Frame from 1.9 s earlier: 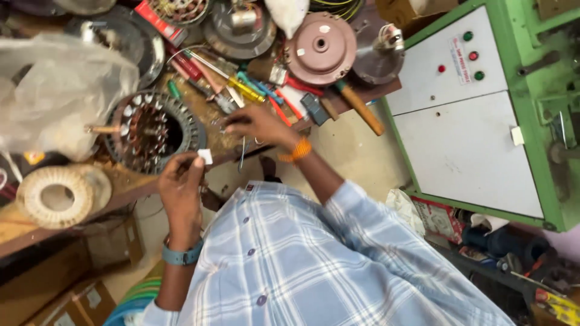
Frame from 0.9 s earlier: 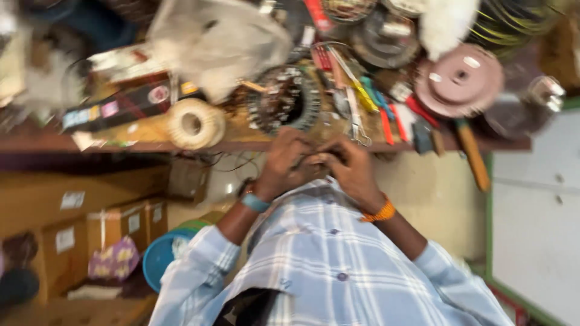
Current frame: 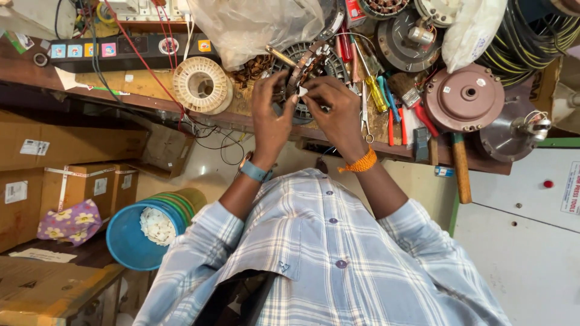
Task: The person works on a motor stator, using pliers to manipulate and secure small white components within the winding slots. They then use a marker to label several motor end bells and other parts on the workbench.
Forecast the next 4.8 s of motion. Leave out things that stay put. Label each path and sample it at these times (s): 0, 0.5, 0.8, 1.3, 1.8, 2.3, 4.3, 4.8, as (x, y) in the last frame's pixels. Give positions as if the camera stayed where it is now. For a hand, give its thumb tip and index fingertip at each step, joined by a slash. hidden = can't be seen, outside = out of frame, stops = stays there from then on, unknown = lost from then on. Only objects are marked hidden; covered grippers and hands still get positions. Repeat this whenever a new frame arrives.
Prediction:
wound motor stator with shaft: (306, 69) (312, 54) (310, 54) (311, 52) (311, 60) (309, 66) (307, 75) (307, 75)
small white insulation piece: (303, 91) (307, 59) (306, 59) (306, 60) (313, 60) hidden hidden hidden
left hand: (294, 100)/(285, 77) (297, 81)/(299, 58) (295, 81)/(298, 55) (301, 73)/(303, 51) (320, 70)/(304, 48) (310, 70)/(298, 45) outside outside
right hand: (306, 98)/(308, 94) (309, 70)/(315, 69) (309, 67)/(316, 62) (315, 65)/(317, 63) (340, 87)/(334, 78) (338, 88)/(330, 82) unknown

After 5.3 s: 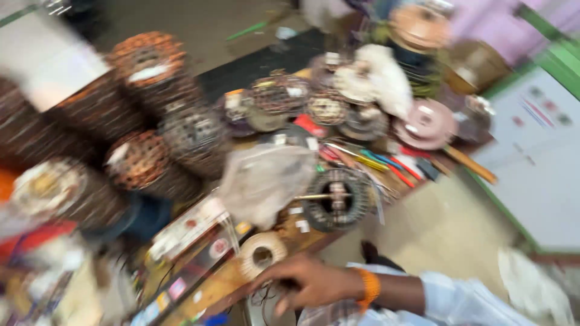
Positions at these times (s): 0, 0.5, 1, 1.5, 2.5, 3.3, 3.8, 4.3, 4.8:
black marker pen with blue end: hidden (451, 178) outside (463, 36) (451, 36) stops
blue marker cap: (216, 320) (404, 201) (389, 183) (413, 190) (390, 188) (398, 184) stops
left hand: (161, 276)/(128, 276) (412, 215)/(401, 190) (393, 204)/(390, 190) (416, 190)/(407, 183) (397, 188)/(387, 181) (404, 184)/(395, 177) stops
right hand: (286, 308)/(267, 285) (442, 190)/(422, 196) outside (452, 33)/(452, 24) (431, 37)/(430, 36) (427, 41)/(426, 40) (427, 40)/(426, 39) stops

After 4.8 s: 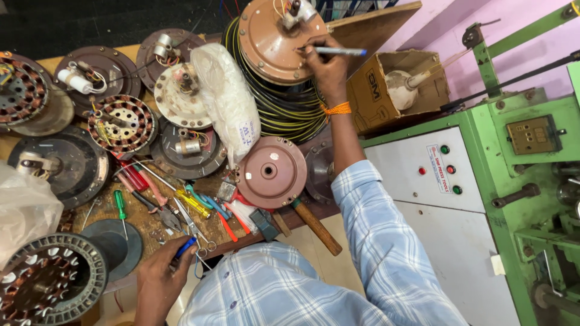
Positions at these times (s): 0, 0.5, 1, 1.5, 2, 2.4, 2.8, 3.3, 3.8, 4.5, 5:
black marker pen with blue end: (333, 51) (382, 192) (358, 206) (358, 206) (352, 207) (347, 206) (348, 204) (350, 205) stops
blue marker cap: (186, 246) (180, 263) (209, 265) (219, 271) (228, 272) (229, 274) (232, 273) (234, 271) stops
left hand: (196, 248)/(189, 236) (188, 263)/(182, 252) (218, 266)/(213, 255) (227, 274)/(222, 262) (235, 276)/(231, 264) (236, 279)/(233, 267) (239, 277)/(236, 265) (241, 275)/(238, 263) (236, 274)/(232, 262) stops
right hand: (309, 47)/(309, 45) (369, 179)/(373, 172) (345, 195)/(347, 190) (344, 193)/(345, 191) (337, 194)/(340, 190) (335, 191)/(339, 189) (337, 191)/(340, 188) (337, 191)/(340, 188) (344, 193)/(346, 188) (337, 189)/(340, 186) (338, 188)/(342, 186)

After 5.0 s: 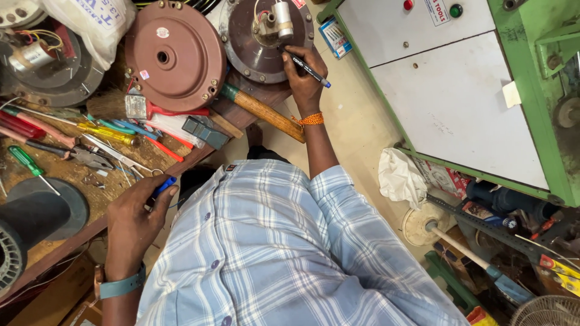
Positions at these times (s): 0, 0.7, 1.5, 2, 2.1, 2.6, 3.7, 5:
black marker pen with blue end: (308, 69) (311, 68) (320, 65) outside outside outside outside outside
blue marker cap: (165, 186) (162, 188) (161, 184) (154, 172) (148, 175) (135, 200) (133, 179) (127, 181)
left hand: (175, 187)/(167, 177) (172, 190)/(163, 178) (173, 187)/(165, 176) (162, 175)/(153, 162) (154, 178)/(145, 166) (142, 197)/(129, 190) (142, 178)/(132, 170) (137, 180)/(127, 171)
right hand: (285, 56)/(288, 51) (286, 55)/(290, 51) (296, 49)/(298, 45) outside outside outside outside outside

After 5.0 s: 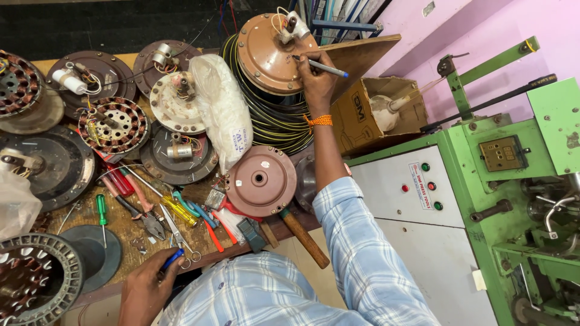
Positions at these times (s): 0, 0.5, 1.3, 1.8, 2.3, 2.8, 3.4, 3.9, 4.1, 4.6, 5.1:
black marker pen with blue end: (322, 66) (266, 172) (291, 186) (296, 183) (286, 180) (287, 175) (288, 174) (288, 173) (291, 171) (268, 238) (244, 251)
blue marker cap: (172, 259) (159, 258) (184, 275) (185, 274) (192, 267) (187, 266) (185, 268) (188, 267) (189, 267) (195, 258) (189, 275)
left hand: (182, 261)/(176, 249) (163, 263)/(160, 249) (194, 277)/(187, 265) (196, 274)/(188, 264) (202, 267)/(194, 257) (198, 266)/(190, 256) (196, 268)/(188, 258) (198, 267)/(191, 257) (198, 266)/(192, 256) (199, 262)/(198, 252) (197, 276)/(195, 261)
right hand: (302, 54)/(302, 54) (244, 174)/(251, 165) (272, 192)/(274, 189) (273, 188)/(272, 185) (271, 189)/(269, 186) (271, 186)/(270, 184) (271, 185)/(271, 182) (271, 182)/(271, 179) (272, 179)/(272, 177) (257, 243)/(256, 228) (229, 258)/(230, 249)

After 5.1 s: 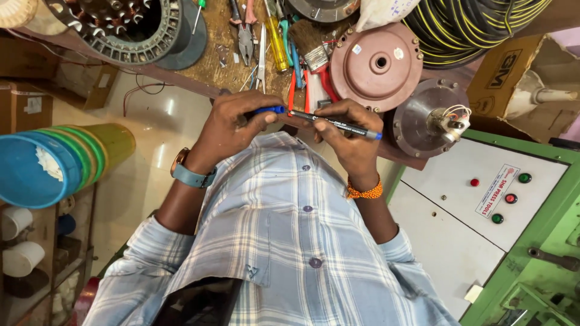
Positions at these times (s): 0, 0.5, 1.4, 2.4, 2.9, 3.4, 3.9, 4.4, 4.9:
black marker pen with blue end: (335, 125) (324, 127) outside hidden hidden hidden hidden hidden hidden
blue marker cap: (270, 110) (267, 128) outside hidden hidden hidden hidden hidden hidden
small white insulation piece: hidden hidden (115, 10) (115, 10) (115, 10) (115, 10) outside outside outside
steel scissors: (260, 65) (260, 65) (260, 65) (260, 65) (260, 65) (260, 65) (260, 65) (260, 65) (272, 97)
left hand: (277, 116)/(282, 101) (272, 134)/(278, 119) outside outside outside unknown
right hand: (318, 121)/(321, 114) (304, 130)/(309, 122) (312, 19)/(304, 29) unknown

